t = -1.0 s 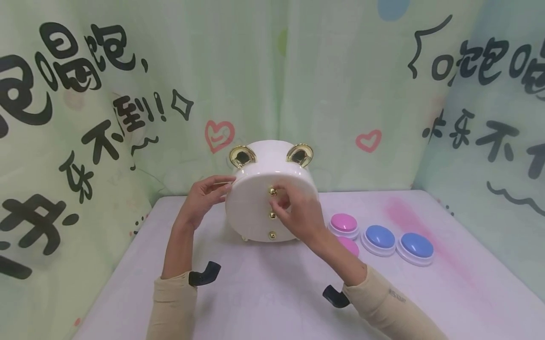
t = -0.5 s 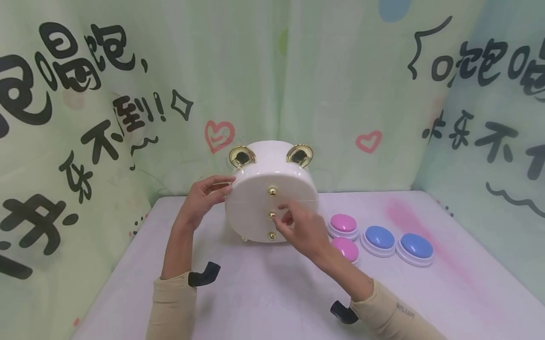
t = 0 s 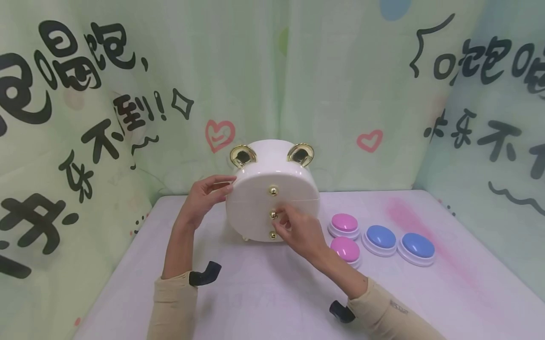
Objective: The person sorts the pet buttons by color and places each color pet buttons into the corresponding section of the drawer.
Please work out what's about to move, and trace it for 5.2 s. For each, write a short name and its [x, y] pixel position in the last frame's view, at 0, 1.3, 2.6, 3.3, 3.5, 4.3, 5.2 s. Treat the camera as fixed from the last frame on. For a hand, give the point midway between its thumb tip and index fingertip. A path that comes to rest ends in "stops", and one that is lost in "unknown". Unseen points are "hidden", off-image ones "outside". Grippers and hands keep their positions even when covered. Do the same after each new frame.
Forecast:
white drawer with gold knob: [272, 214] [273, 217] [275, 227] stops
right hand: [282, 217] [279, 223] [283, 239] [283, 244] [282, 245] [307, 225] [345, 213]

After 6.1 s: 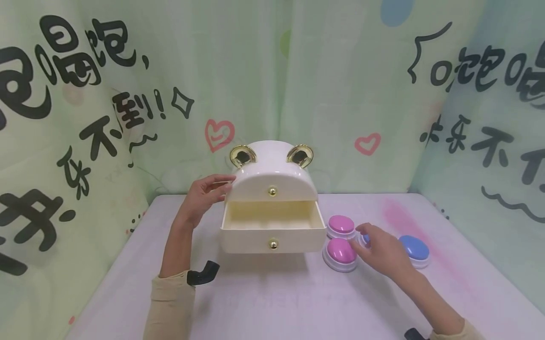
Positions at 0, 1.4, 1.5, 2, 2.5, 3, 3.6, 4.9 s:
blue pet button: [370, 240] [374, 239] [375, 240] [374, 241] [373, 240] [375, 230] [365, 219] [340, 220]
right hand: [359, 236] [378, 237] [378, 238] [377, 238] [375, 236] [377, 227] [370, 215] [344, 222]

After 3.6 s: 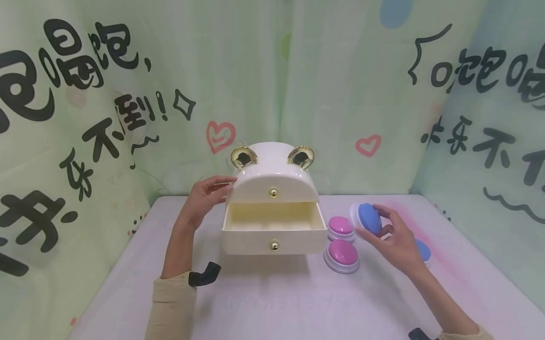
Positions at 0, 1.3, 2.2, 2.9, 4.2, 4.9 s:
blue pet button: [366, 220] [341, 222] [311, 226] [281, 225] [256, 214] [249, 215]
right hand: [371, 216] [345, 223] [318, 228] [286, 226] [259, 211] [252, 213]

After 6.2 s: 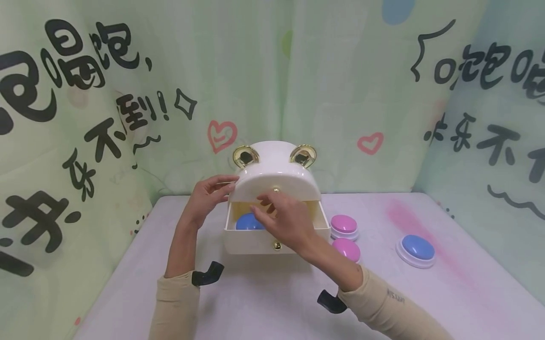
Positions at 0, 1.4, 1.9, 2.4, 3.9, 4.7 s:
right hand: [262, 205] [307, 195] [328, 196] [340, 205] [392, 219] [399, 231]

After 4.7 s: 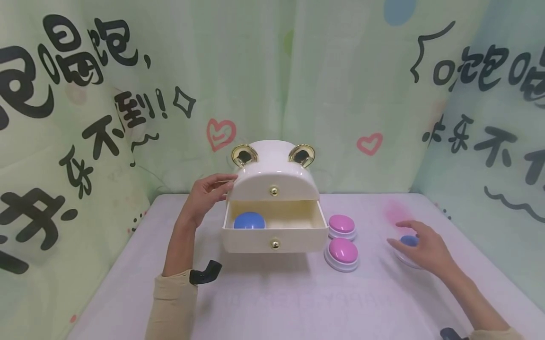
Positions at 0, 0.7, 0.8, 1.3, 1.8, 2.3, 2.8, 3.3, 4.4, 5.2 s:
blue pet button: [411, 246] [411, 246] [411, 246] [412, 249] [412, 249] [416, 244] [413, 231] [399, 223] [375, 222] [349, 216]
right hand: [397, 231] [402, 238] [403, 239] [404, 245] [405, 244] [412, 234] [412, 223] [398, 216] [373, 215] [348, 213]

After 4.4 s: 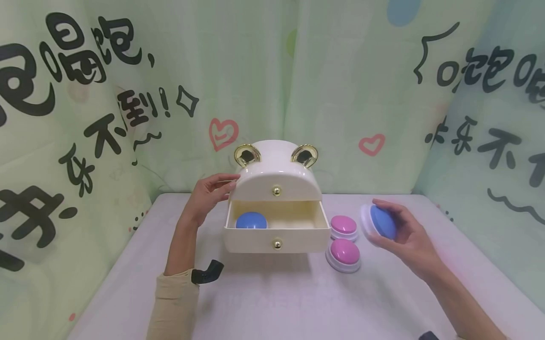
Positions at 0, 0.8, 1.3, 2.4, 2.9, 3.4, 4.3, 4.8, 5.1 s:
blue pet button: [379, 223] [352, 217] [336, 216] [311, 210] [305, 210] [298, 213] [297, 222] stops
right hand: [375, 217] [351, 214] [335, 213] [307, 210] [301, 208] [295, 211] [297, 213] [297, 229] [294, 239]

